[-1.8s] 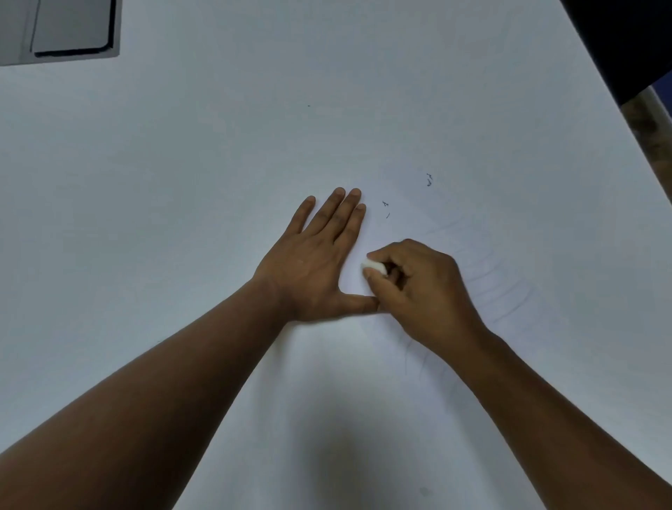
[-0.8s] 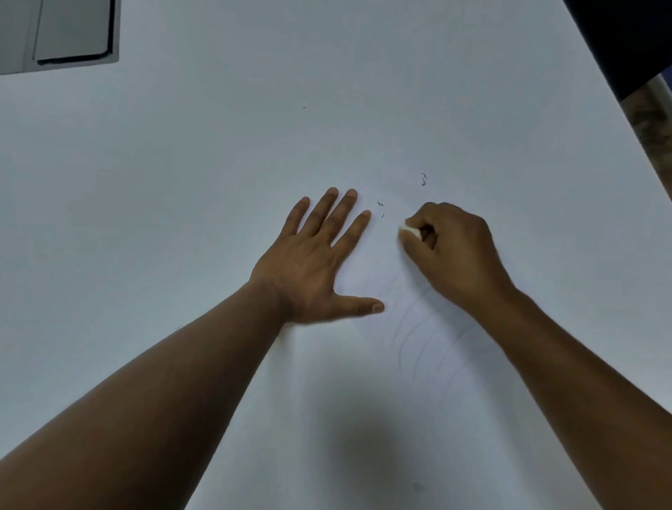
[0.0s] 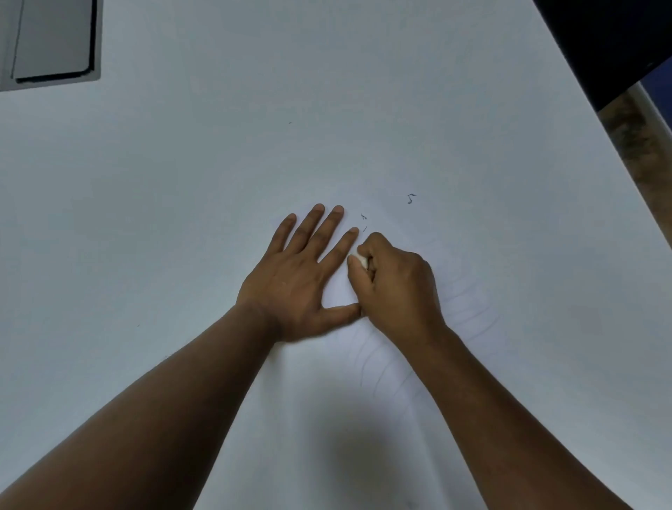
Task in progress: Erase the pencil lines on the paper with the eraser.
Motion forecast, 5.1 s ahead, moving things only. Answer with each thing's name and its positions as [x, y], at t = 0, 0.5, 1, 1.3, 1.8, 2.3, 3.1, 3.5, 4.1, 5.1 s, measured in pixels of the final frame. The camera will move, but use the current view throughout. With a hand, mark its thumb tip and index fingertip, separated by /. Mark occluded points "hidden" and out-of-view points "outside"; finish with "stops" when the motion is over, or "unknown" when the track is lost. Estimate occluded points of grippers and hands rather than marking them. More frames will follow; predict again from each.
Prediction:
small white eraser: [362, 259] [429, 243] [374, 254] [438, 234] [438, 240] [428, 244] [446, 234] [392, 262] [341, 302] [349, 261]
left hand: [363, 299]/[354, 224] [366, 299]/[352, 221] [367, 298]/[353, 222] [367, 299]/[352, 223] [365, 300]/[354, 226] [365, 299]/[354, 226] [365, 304]/[357, 227] [365, 315]/[356, 226] [355, 353]/[317, 249] [355, 352]/[317, 248]
right hand: [355, 254]/[364, 260] [426, 239]/[435, 251] [372, 251]/[384, 259] [437, 232]/[447, 245] [435, 237]/[448, 250] [426, 242]/[438, 253] [440, 231]/[442, 239] [389, 262]/[389, 258] [340, 307]/[339, 298] [348, 260]/[355, 261]

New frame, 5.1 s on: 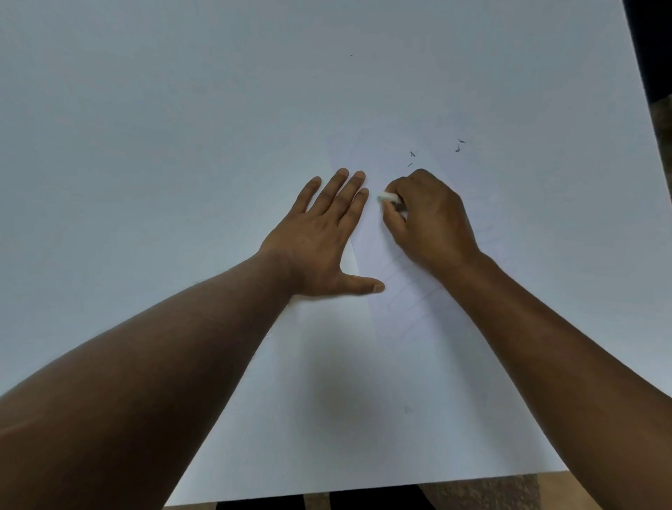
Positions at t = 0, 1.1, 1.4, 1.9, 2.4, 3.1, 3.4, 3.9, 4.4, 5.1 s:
small white eraser: [390, 198] [387, 213] [373, 215] [410, 186] [379, 220] [444, 178] [391, 192] [402, 189] [424, 185] [491, 174]
left hand: [382, 277]/[362, 181] [389, 241]/[376, 160] [386, 246]/[375, 165] [388, 246]/[383, 164] stops
right hand: [389, 196]/[394, 200] [386, 213]/[388, 216] [374, 216]/[373, 210] [408, 184]/[410, 190] [381, 220]/[380, 214] [446, 178]/[447, 190] [392, 194]/[397, 195] [403, 191]/[408, 193] [424, 184]/[427, 192] [492, 173]/[494, 183]

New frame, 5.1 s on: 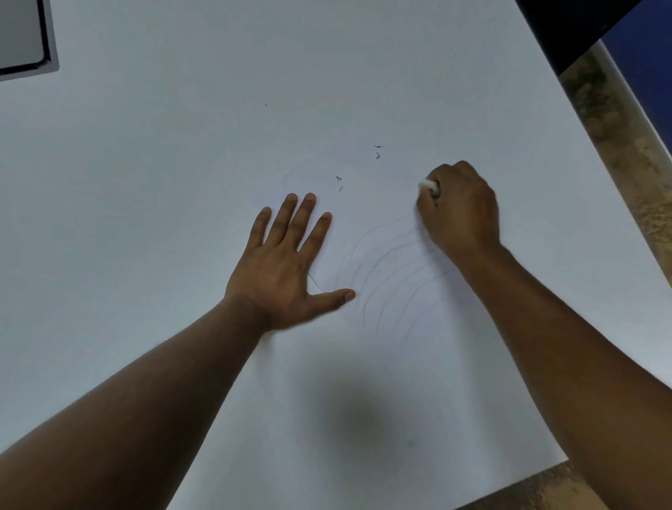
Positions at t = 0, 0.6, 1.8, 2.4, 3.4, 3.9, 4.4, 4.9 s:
small white eraser: [429, 186] [429, 189] [324, 249] [317, 246] [345, 232] [339, 244] [350, 224] [339, 234]
left hand: [351, 285]/[325, 208] [350, 283]/[324, 207] [349, 283]/[306, 199] [342, 275]/[302, 202] [344, 270]/[309, 198] [343, 273]/[322, 207] stops
right hand: [429, 186]/[435, 194] [430, 193]/[436, 201] [320, 252]/[324, 243] [313, 246]/[319, 243] [343, 233]/[342, 224] [335, 240]/[342, 240] [345, 219]/[351, 222] [333, 232]/[340, 232]

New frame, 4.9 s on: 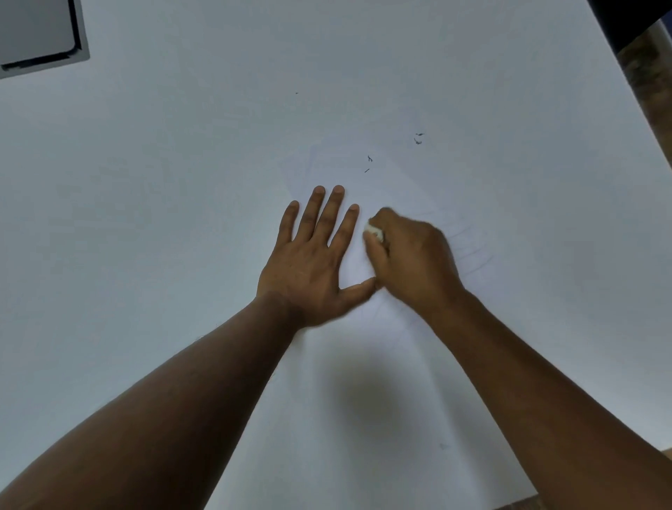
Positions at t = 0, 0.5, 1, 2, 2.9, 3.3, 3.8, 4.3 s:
small white eraser: [374, 231] [373, 231] [375, 233] [433, 207] [420, 217] [431, 220] [459, 200] [459, 202]
left hand: [376, 273]/[352, 203] [376, 273]/[343, 199] [375, 272]/[357, 204] [378, 273]/[360, 204] [402, 247]/[361, 191] stops
right hand: [368, 230]/[374, 230] [369, 228]/[375, 226] [371, 225]/[376, 229] [429, 204]/[433, 214] [418, 216]/[426, 227] [429, 221]/[440, 228] [455, 203]/[467, 210] [459, 204]/[470, 213]

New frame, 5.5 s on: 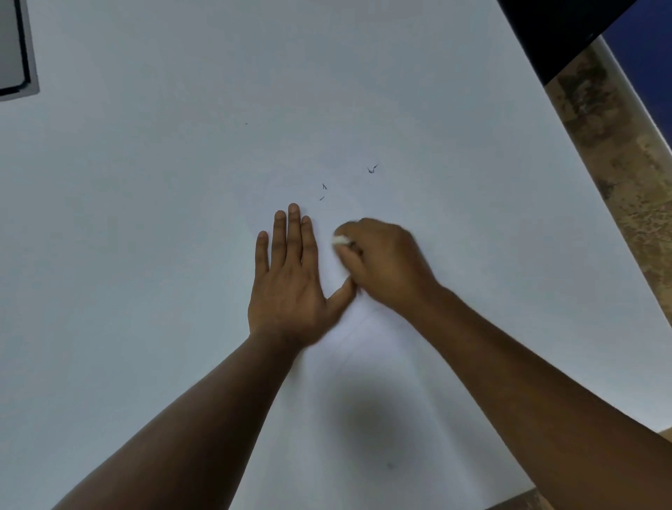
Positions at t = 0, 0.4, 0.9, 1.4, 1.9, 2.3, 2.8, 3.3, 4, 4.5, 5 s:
small white eraser: [342, 241] [387, 181] [381, 175] [370, 189] [360, 208] [346, 192] [346, 184] [307, 229] [295, 202] [293, 190] [293, 171]
left hand: [351, 271]/[302, 214] [351, 268]/[300, 212] [350, 269]/[299, 213] [348, 268]/[299, 214] [347, 267]/[296, 214] [345, 267]/[297, 215] [343, 266]/[297, 216] [334, 260]/[285, 218] [338, 266]/[293, 219] stops
right hand: [342, 241]/[345, 243] [395, 174]/[402, 194] [383, 171]/[386, 183] [370, 186]/[375, 194] [358, 209]/[358, 204] [349, 192]/[355, 196] [345, 180]/[357, 185] [306, 231]/[306, 224] [296, 203]/[300, 201] [294, 189]/[301, 191] [294, 169]/[301, 172]

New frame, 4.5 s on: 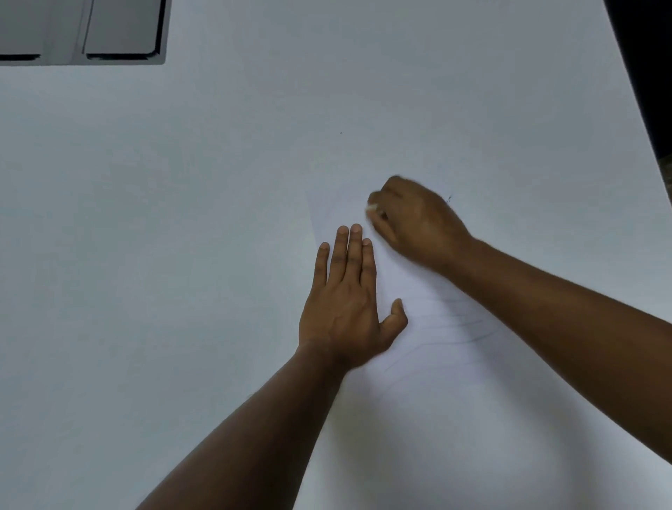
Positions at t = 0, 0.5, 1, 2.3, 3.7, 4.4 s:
small white eraser: [373, 208] [377, 189] [331, 209] [433, 156] [401, 267] [352, 245]
left hand: [397, 296]/[363, 236] [396, 294]/[363, 234] [394, 291]/[362, 237] [391, 295]/[365, 237] [350, 298]/[329, 215] [350, 304]/[325, 218]
right hand: [375, 208]/[379, 210] [381, 188]/[383, 192] [334, 206]/[334, 207] [432, 153]/[436, 159] [397, 270]/[398, 260] [356, 245]/[351, 239]

